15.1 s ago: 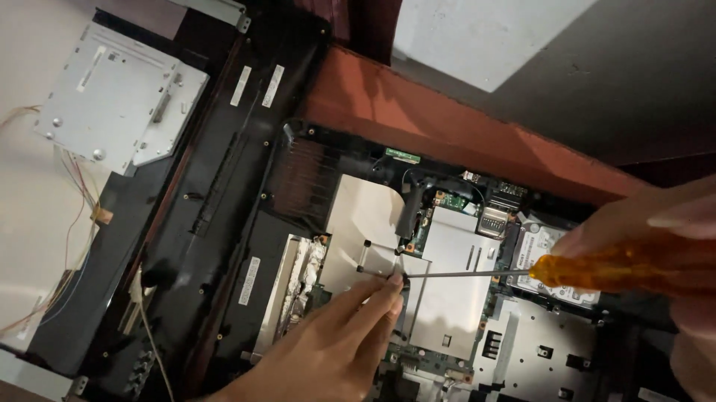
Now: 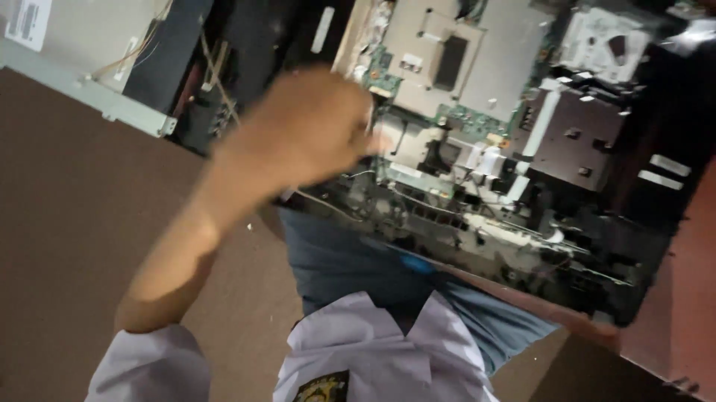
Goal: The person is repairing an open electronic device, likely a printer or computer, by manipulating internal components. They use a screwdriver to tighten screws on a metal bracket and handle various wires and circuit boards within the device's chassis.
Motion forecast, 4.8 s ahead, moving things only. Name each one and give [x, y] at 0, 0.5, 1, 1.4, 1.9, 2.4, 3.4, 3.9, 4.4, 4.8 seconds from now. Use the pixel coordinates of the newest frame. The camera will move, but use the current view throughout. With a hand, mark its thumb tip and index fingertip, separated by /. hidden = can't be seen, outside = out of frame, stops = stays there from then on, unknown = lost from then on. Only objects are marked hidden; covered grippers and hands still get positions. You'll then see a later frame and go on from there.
thin black cable with connector: [461, 192] [461, 192] [461, 192] [457, 196] [463, 182] [437, 126] [443, 129] [454, 116] [469, 114] [470, 180]
left hand: [380, 142]/[338, 141] [374, 148]/[353, 171] [218, 175]/[234, 144] [326, 223]/[331, 222] [335, 183]/[336, 196] [373, 140]/[426, 122] [404, 146]/[412, 101] [455, 118]/[480, 53] [412, 82]/[410, 29] [375, 108]/[390, 93]

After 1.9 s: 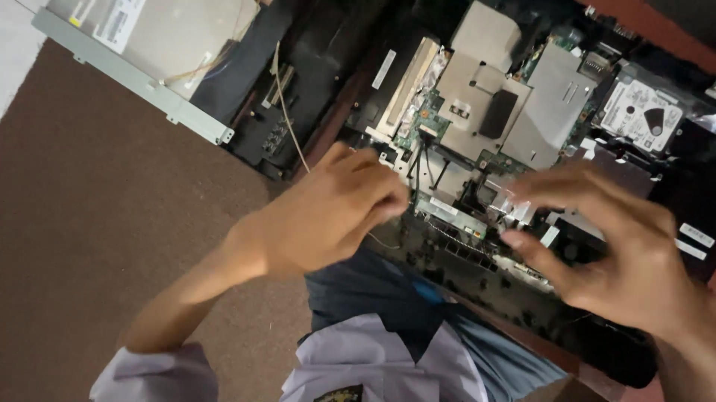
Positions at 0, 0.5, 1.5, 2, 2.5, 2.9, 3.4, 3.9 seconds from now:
thin black cable with connector: [503, 219] [488, 165] [495, 169] [517, 162] [529, 161] [512, 218] [541, 185] [546, 181]
left hand: [392, 208]/[393, 220] [448, 177]/[502, 168] [465, 183]/[485, 145] [524, 166]/[570, 117] [496, 131]/[505, 87] [443, 145]/[463, 134] [494, 173]/[532, 162] [498, 173]/[529, 167]
right hand: [508, 242]/[514, 198] [528, 171]/[521, 154] [532, 190]/[537, 157] [535, 177]/[542, 157] [537, 176]/[546, 158] [570, 172]/[564, 166] [551, 187]/[560, 185] [551, 188]/[560, 189]

